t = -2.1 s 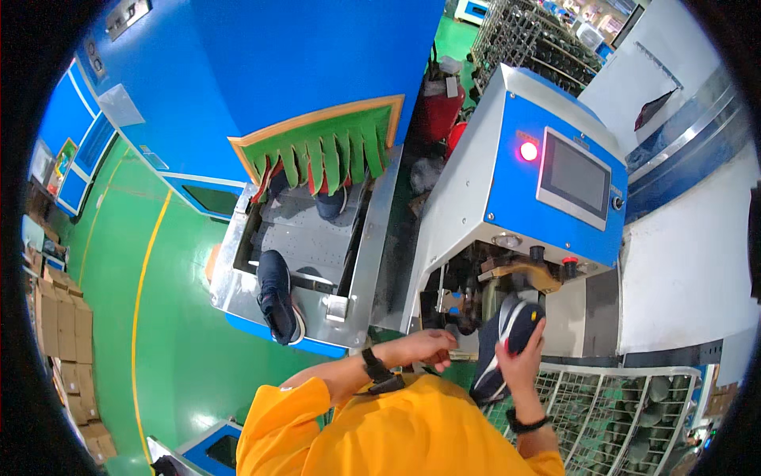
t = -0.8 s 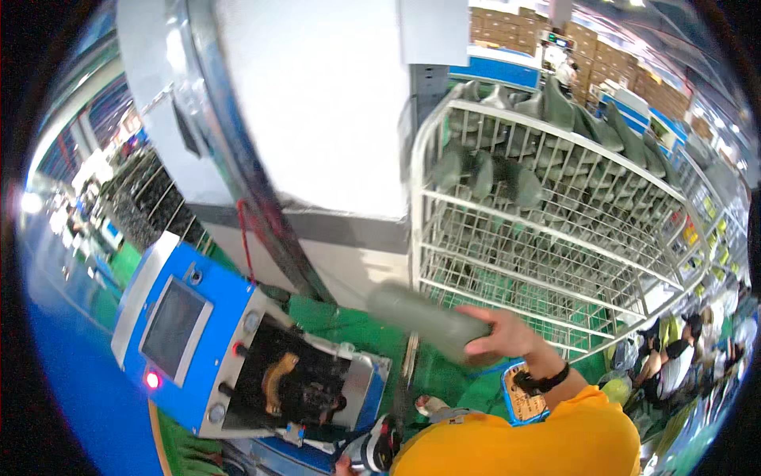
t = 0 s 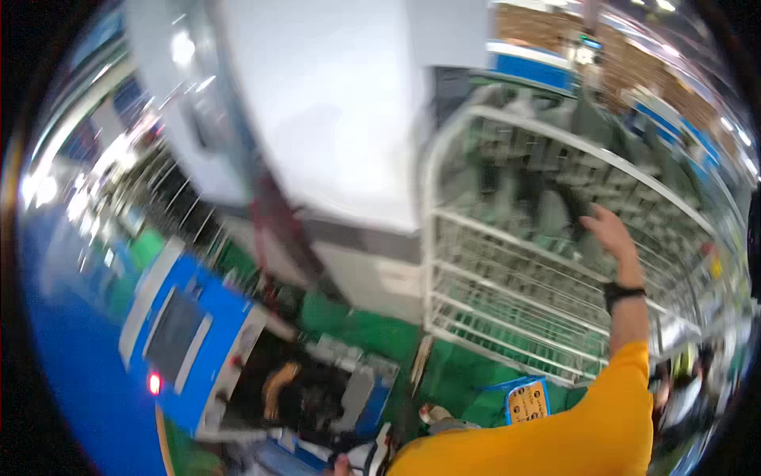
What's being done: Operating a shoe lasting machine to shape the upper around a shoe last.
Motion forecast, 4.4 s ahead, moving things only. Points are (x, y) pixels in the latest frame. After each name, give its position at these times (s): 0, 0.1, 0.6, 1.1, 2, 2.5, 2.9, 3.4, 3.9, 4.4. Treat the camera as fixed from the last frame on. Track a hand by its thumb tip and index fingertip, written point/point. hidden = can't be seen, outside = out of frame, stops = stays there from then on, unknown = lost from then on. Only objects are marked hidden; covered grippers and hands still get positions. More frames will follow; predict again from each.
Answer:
navy sneaker with white sole: (366, 456) (367, 473) outside outside hidden hidden hidden hidden hidden hidden
navy sneaker with white sole: (229, 472) (229, 472) (229, 472) (229, 472) (229, 472) (229, 472) (222, 470) (218, 468) outside outside
green shoe last: hidden hidden hidden hidden hidden hidden hidden hidden (237, 473) outside
left hand: (351, 468)/(341, 462) outside outside outside outside outside (249, 465)/(239, 470) (239, 462)/(236, 471) (250, 474)/outside outside
right hand: (586, 219)/(594, 202) (583, 221)/(601, 213) (431, 358)/(420, 342) (371, 413)/(367, 404) (356, 432)/(347, 428) (201, 417)/(180, 403) (209, 422)/(193, 408) (217, 425)/(199, 412) (211, 426)/(193, 413) (218, 441)/(191, 420)

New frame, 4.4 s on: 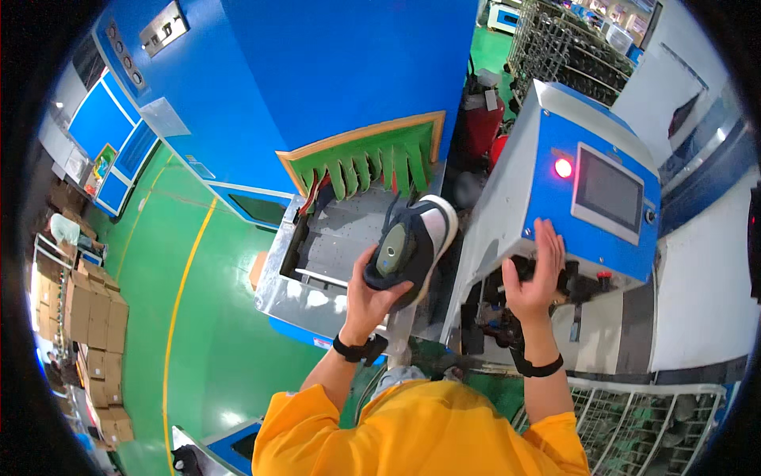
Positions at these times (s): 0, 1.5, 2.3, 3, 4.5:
navy sneaker with white sole: (411, 250) (551, 416) (543, 398) (548, 341) (493, 425)
green shoe last: (395, 248) (521, 381) (517, 369) hidden (523, 341)
left hand: (408, 284)/(378, 247) (419, 287)/(433, 297) (502, 374)/(493, 385) (470, 356)/(472, 365) (500, 384)/(489, 415)
right hand: (509, 262)/(538, 229) (556, 404)/(533, 384) (560, 391)/(547, 375) (534, 338)/(570, 301) (502, 440)/(536, 412)

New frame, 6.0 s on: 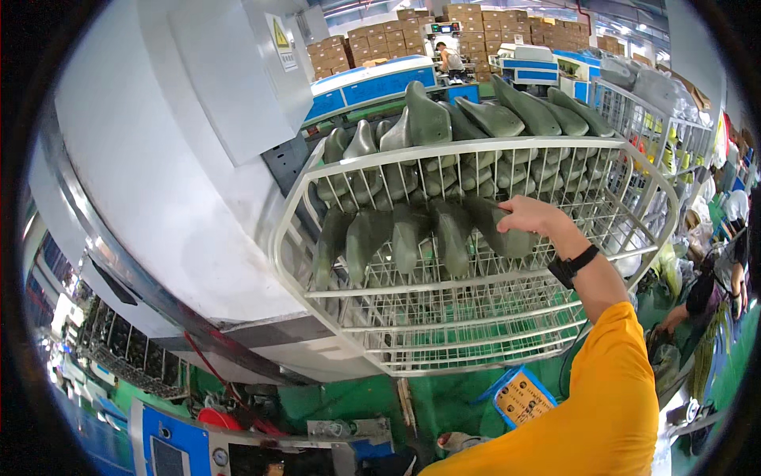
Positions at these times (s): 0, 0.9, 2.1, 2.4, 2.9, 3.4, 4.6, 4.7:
navy sneaker with white sole: (390, 464) outside outside stops
right hand: (500, 228)/(500, 209) (352, 447)/(345, 441) outside outside outside outside outside outside/(333, 475)

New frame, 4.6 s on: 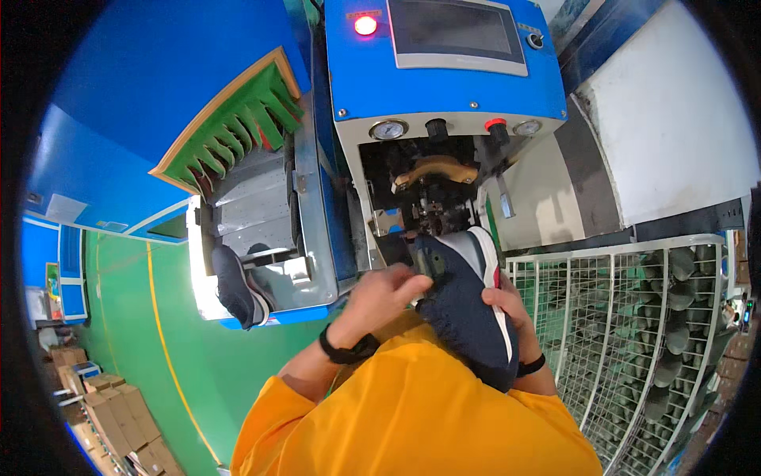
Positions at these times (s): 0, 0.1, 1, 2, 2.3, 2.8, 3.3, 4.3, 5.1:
navy sneaker with white sole: (468, 307) (470, 307) (475, 239) (464, 242) (468, 284) (432, 350) (394, 300) hidden (307, 307)
green shoe last: (433, 264) (424, 266) hidden hidden (408, 220) (408, 220) (592, 344) (669, 447) hidden
left hand: (419, 272)/(403, 275) (434, 271)/(415, 278) (374, 272)/(385, 281) (384, 259)/(398, 268) (417, 266)/(429, 284) (416, 315)/(425, 332) (356, 290)/(356, 285) (483, 343)/(475, 313) (287, 328)/(282, 314)
right hand: (483, 291)/(475, 262) (480, 293)/(479, 260) (454, 227)/(483, 169) (448, 242)/(489, 200) (453, 302)/(498, 269) (462, 309)/(490, 285) (504, 336)/(524, 297) (644, 431)/(650, 423) (583, 352)/(597, 346)

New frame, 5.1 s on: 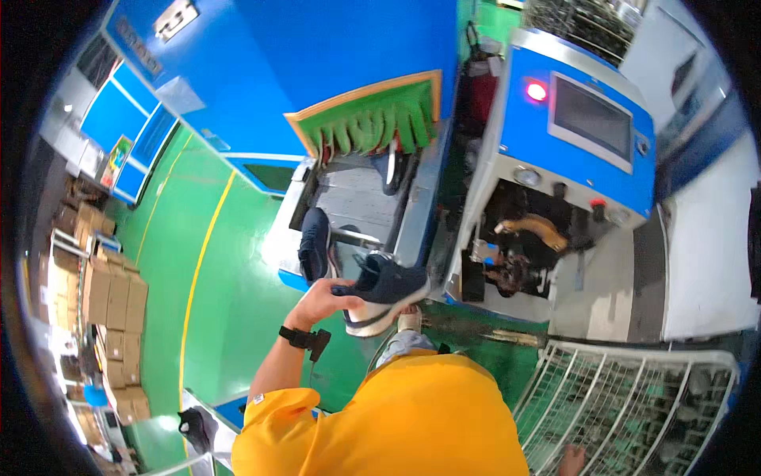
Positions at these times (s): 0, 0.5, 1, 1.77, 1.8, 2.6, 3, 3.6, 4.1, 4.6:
navy sneaker with white sole: (316, 246) (293, 251) (253, 405) outside outside hidden hidden hidden hidden hidden
navy sneaker with white sole: (384, 293) (326, 250) (274, 391) outside outside hidden hidden hidden hidden hidden
navy sneaker with white sole: (390, 168) (390, 168) (390, 168) (390, 168) (390, 168) (390, 167) (377, 192) (453, 240) (542, 345) (567, 359)
green shoe last: hidden hidden hidden hidden hidden hidden hidden hidden (516, 325) (555, 331)
left hand: (359, 301)/(356, 289) (334, 286)/(323, 286) (289, 416)/(279, 419) (303, 370)/(304, 370) (310, 357)/(310, 357) (405, 181)/(378, 164) (374, 199)/(375, 195) (446, 316)/(424, 264) (505, 308)/(503, 294) (482, 338)/(487, 324)
right hand: (584, 441)/(597, 440) (526, 350)/(534, 334) (488, 323)/(492, 308) (513, 221)/(510, 205) (519, 207)/(517, 188) (504, 172)/(533, 147) (500, 167)/(529, 145) (457, 237)/(480, 203) (573, 333)/(545, 311) (587, 351)/(556, 327)

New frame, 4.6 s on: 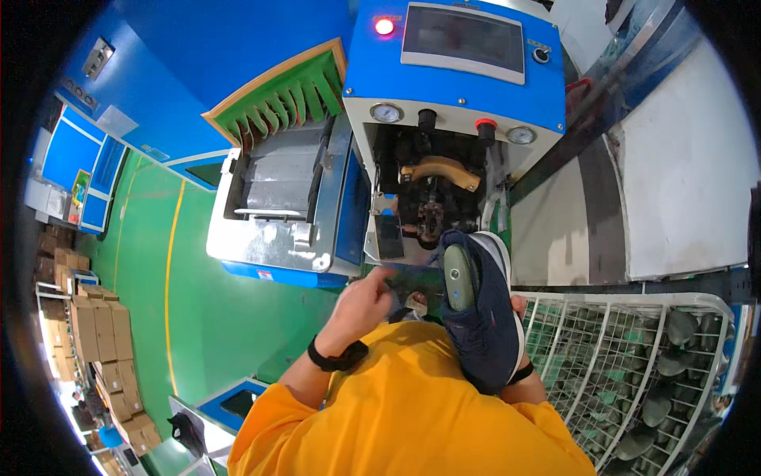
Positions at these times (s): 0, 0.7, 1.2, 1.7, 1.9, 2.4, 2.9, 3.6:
navy sneaker with white sole: (482, 309) (416, 290) (396, 292) (419, 290) (423, 290) (447, 248) (432, 213) (432, 214)
green shoe last: (459, 277) (413, 270) (399, 266) (418, 258) (419, 253) (437, 222) hidden hidden
left hand: (385, 292)/(391, 277) (391, 243)/(393, 257) (382, 258)/(375, 275) (368, 328)/(372, 326) (379, 316)/(379, 315) (376, 271)/(382, 277) (362, 254)/(374, 260) (374, 245)/(383, 255)
right hand: (501, 298)/(464, 272) (461, 330)/(453, 291) (447, 301)/(448, 277) (459, 293)/(450, 272) (466, 286)/(458, 265) (458, 246)/(497, 215) (431, 218)/(470, 172) (439, 234)/(479, 193)

